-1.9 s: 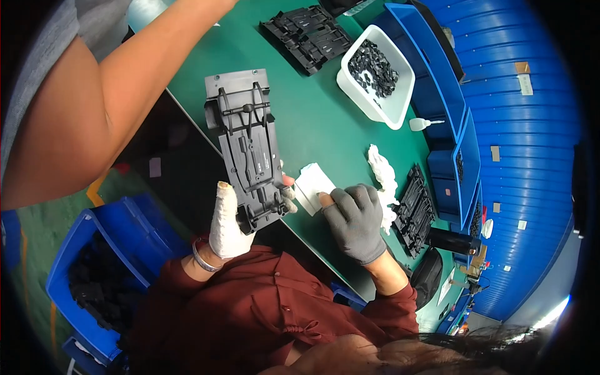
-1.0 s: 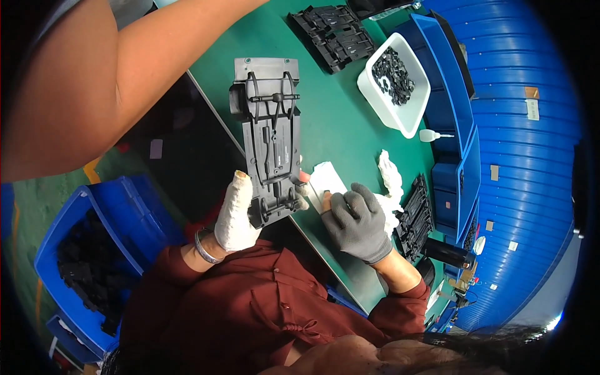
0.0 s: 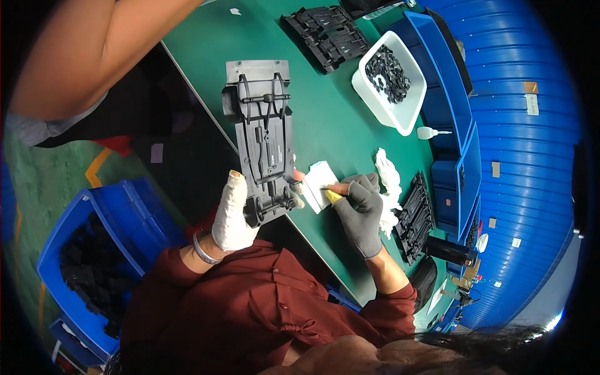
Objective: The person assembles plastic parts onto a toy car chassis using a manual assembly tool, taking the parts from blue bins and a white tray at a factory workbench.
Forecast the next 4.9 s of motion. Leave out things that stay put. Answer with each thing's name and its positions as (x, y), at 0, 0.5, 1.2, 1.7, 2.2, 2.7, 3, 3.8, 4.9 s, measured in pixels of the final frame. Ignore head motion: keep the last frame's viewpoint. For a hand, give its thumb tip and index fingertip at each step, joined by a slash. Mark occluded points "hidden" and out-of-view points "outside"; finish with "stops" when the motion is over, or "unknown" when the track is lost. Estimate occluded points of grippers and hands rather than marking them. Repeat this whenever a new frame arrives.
black toy car chassis: (262, 142) (263, 142) (263, 142) (250, 148) (254, 163) (263, 167) (262, 163) (286, 182) (365, 196)
small black plastic part: (324, 188) (328, 190) (329, 188) (336, 182) (330, 183) (332, 168) (342, 170) (353, 211) (373, 252)
left hand: (227, 168)/(288, 156) (228, 167)/(290, 155) (229, 165)/(289, 155) (216, 174)/(277, 160) (216, 187)/(275, 178) (209, 185)/(281, 201) (226, 184)/(277, 183) (241, 212)/(298, 200) (330, 194)/(368, 208)
right hand: (337, 201)/(332, 191) (340, 201)/(339, 193) (343, 203)/(341, 191) (343, 194)/(346, 189) (342, 187)/(344, 180) (342, 175)/(345, 170) (350, 182)/(355, 175) (361, 222)/(364, 215) (374, 260)/(379, 258)

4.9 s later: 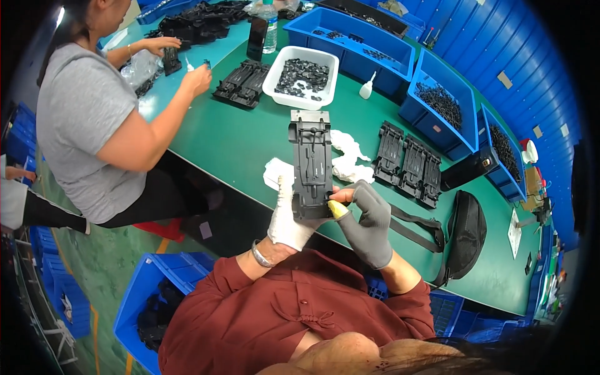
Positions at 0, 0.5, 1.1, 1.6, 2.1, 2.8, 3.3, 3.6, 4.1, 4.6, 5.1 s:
black toy car chassis: (311, 164) (321, 163) (324, 161) (325, 161) (328, 162) (325, 160) (324, 162) (324, 162) (323, 163) stops
left hand: (283, 176)/(322, 172) (286, 179)/(329, 179) (285, 186)/(336, 187) stops
right hand: (336, 205)/(339, 201) (324, 216)/(320, 203) (324, 222)/(317, 213) (323, 226)/(318, 215) (325, 234)/(320, 220) (324, 220)/(320, 214) (321, 221)/(319, 212) stops

